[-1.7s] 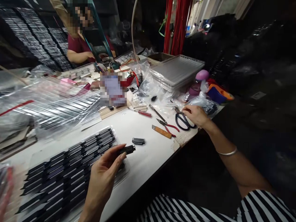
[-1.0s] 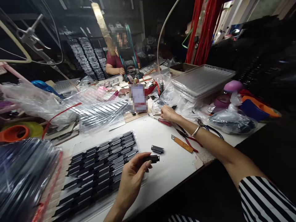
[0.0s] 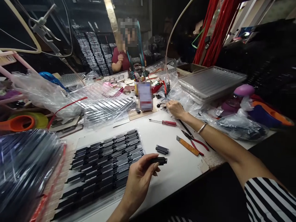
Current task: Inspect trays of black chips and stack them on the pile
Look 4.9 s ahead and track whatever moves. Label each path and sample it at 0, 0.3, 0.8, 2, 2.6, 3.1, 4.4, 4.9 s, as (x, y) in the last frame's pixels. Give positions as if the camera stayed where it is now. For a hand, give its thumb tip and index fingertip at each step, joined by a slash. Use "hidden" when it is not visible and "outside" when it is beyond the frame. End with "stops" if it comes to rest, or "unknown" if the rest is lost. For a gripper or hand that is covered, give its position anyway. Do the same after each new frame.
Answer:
black chip module: (159, 161) (160, 158) (160, 157) (158, 159) (163, 169) (152, 154) (148, 159) (153, 154)
orange utility knife: (188, 146) (188, 146) (187, 143) (166, 162) (177, 165) (173, 165) stops
left hand: (159, 163)/(160, 158) (159, 160)/(158, 154) (161, 160)/(158, 152) (158, 162)/(157, 155) (165, 173)/(165, 166) (153, 161)/(149, 147) (146, 153)/(149, 148) (154, 159)/(154, 144)
right hand: (168, 106)/(168, 106) (190, 111)/(184, 109) (189, 146)/(187, 143) (164, 165)/(165, 170) (171, 170)/(164, 165) (170, 163)/(165, 158) (147, 118)/(148, 118) (160, 130)/(161, 130)

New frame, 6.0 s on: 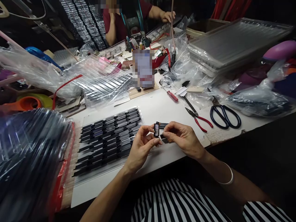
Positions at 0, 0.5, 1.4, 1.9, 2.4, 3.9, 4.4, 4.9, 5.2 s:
black chip module: (156, 130) (158, 130) (157, 131) (157, 131) (156, 131) (153, 130) (156, 133) (158, 134) (159, 136)
left hand: (159, 139)/(154, 134) (159, 139)/(153, 134) (162, 139)/(154, 136) (162, 139)/(154, 135) (162, 140)/(155, 137) (158, 137)/(151, 135) (161, 140)/(154, 137) (162, 141)/(156, 138) (163, 144)/(157, 138)
right hand: (163, 133)/(165, 135) (162, 133)/(164, 137) (163, 134)/(162, 138) (163, 134)/(161, 138) (164, 134)/(162, 139) (167, 137)/(157, 133) (171, 137)/(160, 139) (171, 136)/(160, 139) (170, 140)/(163, 144)

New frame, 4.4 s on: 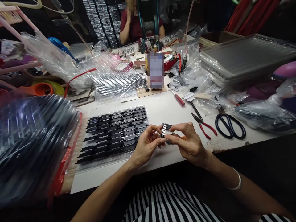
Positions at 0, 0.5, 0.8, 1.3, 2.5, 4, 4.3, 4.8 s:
black chip module: (163, 131) (164, 133) (166, 135) (163, 129) (158, 125) (163, 131) (164, 131) (166, 134)
orange utility knife: (184, 139) (184, 139) (184, 139) (177, 140) (183, 140) stops
small black chip cover: (169, 137) (169, 137) (169, 137) (169, 137) (160, 140) hidden (175, 128) (171, 134)
left hand: (167, 138)/(160, 135) (168, 140)/(162, 136) (169, 142)/(163, 137) (165, 139)/(161, 122) (161, 134)/(157, 118) (166, 142)/(163, 124) (166, 143)/(164, 124) (169, 145)/(166, 126)
right hand: (178, 137)/(167, 138) (177, 137)/(167, 138) (176, 140)/(169, 142) (179, 142)/(176, 139) (159, 141)/(159, 136) (164, 144)/(162, 139) (174, 136)/(174, 125) (171, 140)/(172, 128)

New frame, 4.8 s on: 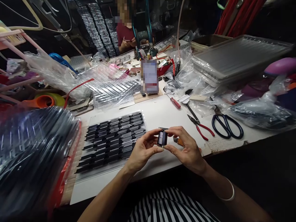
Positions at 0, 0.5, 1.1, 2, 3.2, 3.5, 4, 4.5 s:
black chip module: (161, 138) (160, 139) (162, 138) (167, 143) (140, 126) (138, 126) hidden hidden
left hand: (164, 150)/(161, 131) (165, 150)/(161, 130) (162, 144)/(165, 132) (163, 143)/(166, 141) (133, 140)/(132, 128) (133, 138)/(133, 126) (141, 132)/(144, 124) (162, 134)/(162, 127)
right hand: (166, 145)/(166, 133) (166, 144)/(163, 132) (168, 135)/(167, 132) (175, 146)/(173, 147) (144, 125)/(145, 126) (138, 127)/(139, 126) (177, 113)/(175, 115) (167, 134)/(164, 131)

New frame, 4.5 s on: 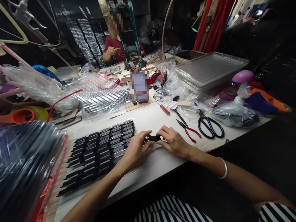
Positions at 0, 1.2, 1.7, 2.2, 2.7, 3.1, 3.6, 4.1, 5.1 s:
black chip module: (154, 138) (146, 139) (147, 140) (150, 145) (145, 136) (149, 138) (150, 140) (151, 142) (149, 143)
orange utility knife: hidden (154, 145) (156, 145) (162, 146) (165, 144) stops
small clear plastic bag: hidden hidden hidden hidden (191, 106) (191, 106) (189, 104) (189, 104) (186, 102)
left hand: (153, 141)/(154, 134) (147, 141)/(146, 137) (146, 143)/(145, 137) (144, 143)/(145, 142) (145, 140)/(140, 125) (150, 144)/(144, 127) (152, 147)/(146, 128) (152, 149)/(147, 128) (153, 151)/(149, 130)
right hand: (158, 140)/(156, 137) (149, 147)/(155, 148) (153, 149)/(155, 151) (159, 146)/(151, 140) (174, 128)/(173, 126) (199, 111)/(192, 104) (190, 111)/(186, 115) (186, 111)/(179, 102) (177, 103)/(177, 100)

